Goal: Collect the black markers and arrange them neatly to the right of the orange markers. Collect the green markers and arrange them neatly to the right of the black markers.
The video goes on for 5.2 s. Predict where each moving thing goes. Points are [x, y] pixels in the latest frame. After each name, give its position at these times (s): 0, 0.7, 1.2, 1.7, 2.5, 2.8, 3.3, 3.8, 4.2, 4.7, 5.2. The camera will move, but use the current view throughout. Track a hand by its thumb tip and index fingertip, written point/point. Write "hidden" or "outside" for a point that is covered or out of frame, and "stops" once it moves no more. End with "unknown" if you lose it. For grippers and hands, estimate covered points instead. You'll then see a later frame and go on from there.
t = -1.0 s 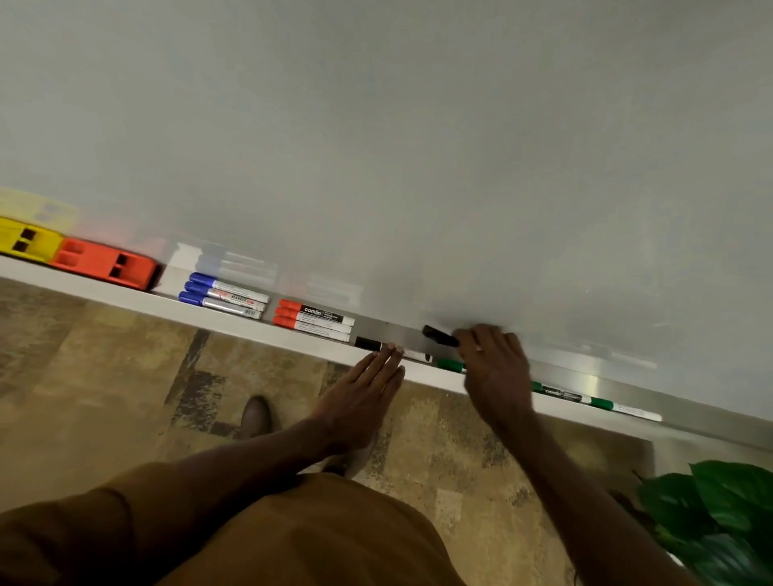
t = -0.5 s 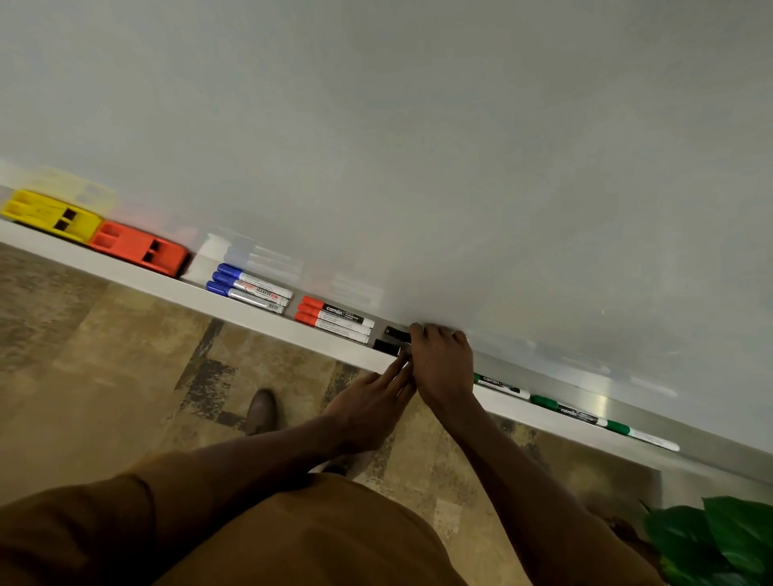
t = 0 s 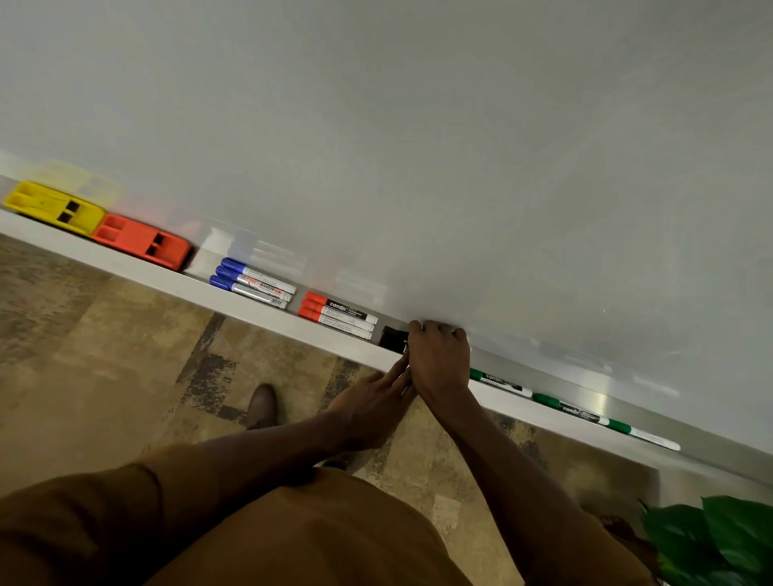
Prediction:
green-capped marker: [501, 384] [501, 384] [501, 384] [501, 384] [501, 384] [501, 384] [501, 384] [501, 384] [500, 382] [493, 378] [484, 357]
green-capped marker: [570, 410] [570, 410] [570, 410] [570, 410] [570, 410] [570, 410] [570, 410] [570, 410] [571, 410] [565, 408] [517, 391]
green-capped marker: [645, 436] [645, 436] [645, 436] [645, 436] [645, 436] [645, 436] [655, 436] [668, 422] [598, 414] [581, 411] [538, 397]
left hand: [395, 417]/[416, 371] [397, 405]/[398, 354] [394, 406]/[398, 355] [390, 411]/[398, 356] [408, 414]/[411, 364] [450, 410]/[468, 369] [465, 419]/[487, 379] [465, 420]/[486, 378] [452, 404]/[469, 385] [460, 391]/[470, 384] [452, 366]/[469, 357]
right hand: [425, 352]/[425, 347] [422, 336]/[427, 330] [422, 350]/[426, 332] [420, 351]/[421, 338] [464, 365]/[453, 350] [553, 413]/[559, 393] [627, 454]/[621, 419] [642, 428]/[641, 414] [575, 423]/[574, 405] [573, 422]/[571, 405] [532, 402]/[523, 388]

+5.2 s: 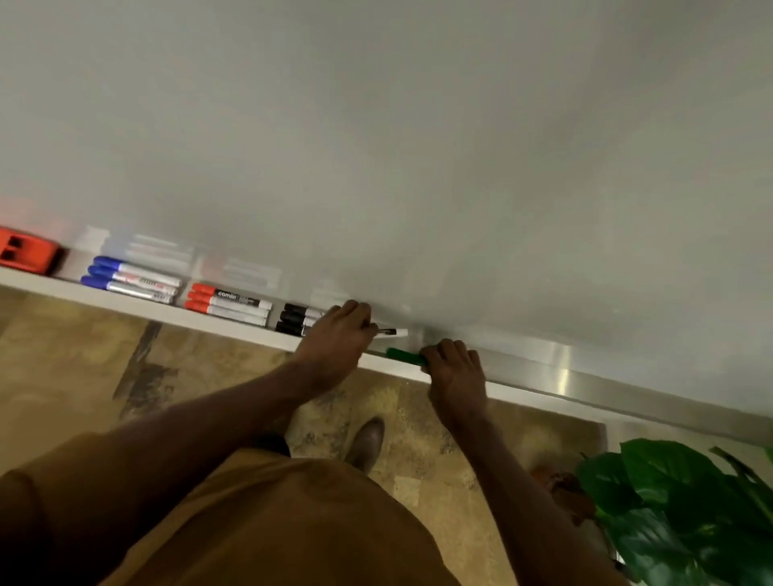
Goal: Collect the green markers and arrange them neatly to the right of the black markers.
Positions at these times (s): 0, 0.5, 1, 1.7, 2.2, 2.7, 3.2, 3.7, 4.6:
green-capped marker: [377, 330] [397, 339] [415, 350] [407, 350] stops
green-capped marker: [422, 361] [416, 360] [412, 359] [401, 358] stops
green-capped marker: [434, 364] [429, 366] [474, 391] [423, 342] [413, 340] [410, 341] stops
left hand: [345, 342]/[364, 332] [378, 344]/[386, 337] [392, 359]/[403, 349] [420, 409]/[414, 360] [413, 414]/[411, 368] [412, 414]/[410, 366] [402, 415]/[401, 369] [402, 412]/[403, 365] [376, 419]/[375, 377]
right hand: [437, 371]/[427, 357] [425, 377]/[416, 350] [459, 395]/[463, 375] [419, 346]/[418, 332] [405, 358]/[407, 339] [411, 368]/[407, 344] [407, 365]/[405, 342] [408, 363]/[403, 342] [407, 366]/[400, 358]

